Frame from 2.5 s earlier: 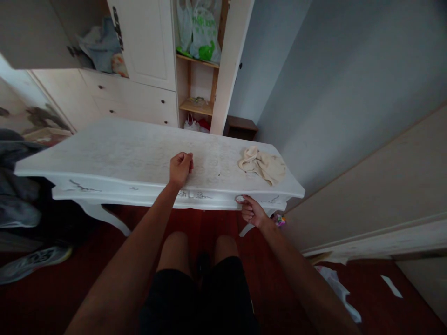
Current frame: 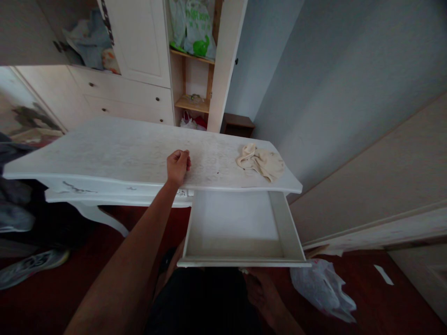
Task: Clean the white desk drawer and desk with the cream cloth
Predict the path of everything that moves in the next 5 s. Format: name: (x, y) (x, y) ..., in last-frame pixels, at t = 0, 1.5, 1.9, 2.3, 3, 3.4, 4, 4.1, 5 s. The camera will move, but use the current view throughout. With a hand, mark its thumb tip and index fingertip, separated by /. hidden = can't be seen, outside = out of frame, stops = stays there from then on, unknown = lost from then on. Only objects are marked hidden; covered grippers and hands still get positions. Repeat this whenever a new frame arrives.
cream cloth: (260, 162) (256, 158) (254, 155) (249, 169) (230, 204) (236, 206) (225, 201) (223, 202) (213, 244)
right hand: (246, 267)/(253, 283) (252, 167)/(267, 151) (244, 163)/(254, 154) (249, 180)/(254, 171) (238, 205)/(240, 198) (241, 205)/(258, 192) (231, 187)/(230, 183) (228, 186)/(229, 180) (204, 240)/(196, 227)

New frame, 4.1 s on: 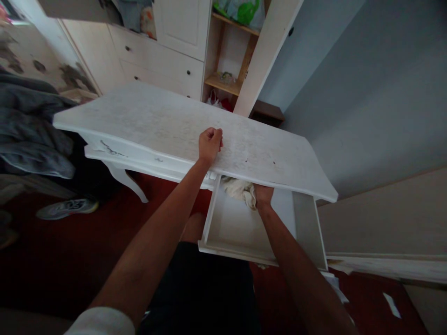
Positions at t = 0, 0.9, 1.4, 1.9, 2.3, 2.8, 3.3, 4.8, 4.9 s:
cream cloth: (242, 191) (227, 230) (240, 230) (269, 235) (273, 220) (274, 232) (284, 216) (224, 233) (229, 232)
left hand: (220, 130)/(220, 140) (220, 132)/(221, 140) (220, 130)/(219, 138) (227, 135)/(227, 144) (226, 136)/(226, 144) (226, 135)/(226, 144) (227, 136)/(227, 144) (222, 133)/(221, 144) (219, 131)/(218, 143)
right hand: (251, 176)/(253, 170) (220, 224)/(213, 209) (252, 250)/(239, 231) (286, 232)/(280, 221) (284, 198)/(279, 189) (293, 223)/(287, 220) (302, 205)/(294, 202) (241, 244)/(221, 236) (251, 241)/(232, 229)

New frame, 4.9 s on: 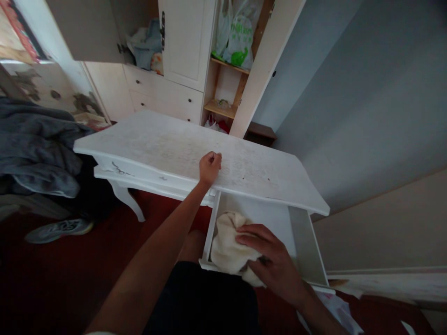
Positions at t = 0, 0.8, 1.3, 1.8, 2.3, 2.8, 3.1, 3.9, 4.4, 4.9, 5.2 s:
cream cloth: (230, 245) (168, 223) (208, 211) (202, 226) (208, 225) (204, 223) (203, 229) (250, 233) (254, 312) outside (335, 320)
left hand: (219, 152)/(218, 163) (152, 211)/(174, 205) (204, 215)/(205, 198) (203, 225)/(206, 211) (202, 238)/(204, 218) (204, 225)/(205, 212) (200, 244)/(200, 220) (241, 247)/(251, 221) (247, 318)/(240, 273) outside/(315, 312) outside
right hand: (252, 253)/(233, 241) (169, 234)/(165, 205) (246, 294)/(238, 291) (259, 279)/(254, 285) (262, 280)/(256, 287) (261, 280)/(258, 298) (262, 280)/(259, 294) (264, 278)/(257, 283) (293, 309)/(277, 289) outside/(311, 318) (355, 315)/(350, 305)

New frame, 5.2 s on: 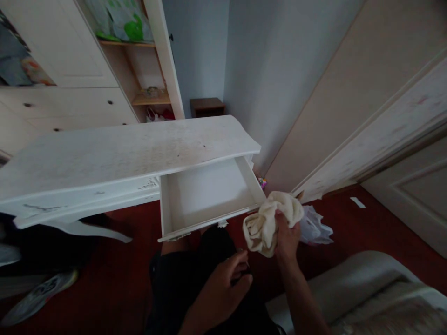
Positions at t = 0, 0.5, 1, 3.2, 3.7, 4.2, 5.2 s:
cream cloth: (270, 221) (154, 251) (269, 244) (125, 288) (187, 251) (235, 223) (260, 162)
right hand: (275, 211)/(280, 206) (149, 258)/(160, 236) (276, 233)/(278, 228) outside/(114, 308) (161, 292)/(164, 223) (233, 247)/(235, 202) (260, 162)/(265, 154)

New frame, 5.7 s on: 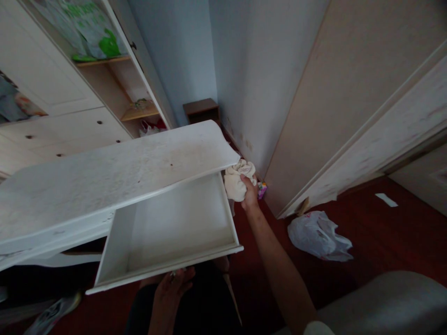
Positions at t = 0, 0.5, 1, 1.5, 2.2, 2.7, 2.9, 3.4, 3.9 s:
cream cloth: (239, 180) (242, 221) (233, 189) (241, 243) (253, 246) (245, 257) (211, 256) (159, 178) (162, 156)
white desk drawer: (170, 231) (170, 231) (170, 231) (170, 231) (171, 228) (175, 216) (174, 210) (173, 202) (179, 195)
left hand: (185, 267)/(185, 269) (187, 267)/(184, 268) (182, 269)/(183, 270) (186, 264)/(185, 268) (182, 259)/(194, 260) (181, 233)/(200, 236) (183, 218)/(193, 225) (180, 198)/(189, 202) (180, 192)/(189, 194)
right hand: (241, 176)/(246, 169) (243, 220)/(244, 205) (235, 194)/(237, 178) (235, 235)/(232, 222) (255, 248)/(252, 232) (247, 261)/(253, 243) (215, 263)/(219, 244) (169, 188)/(157, 171) (168, 168)/(155, 151)

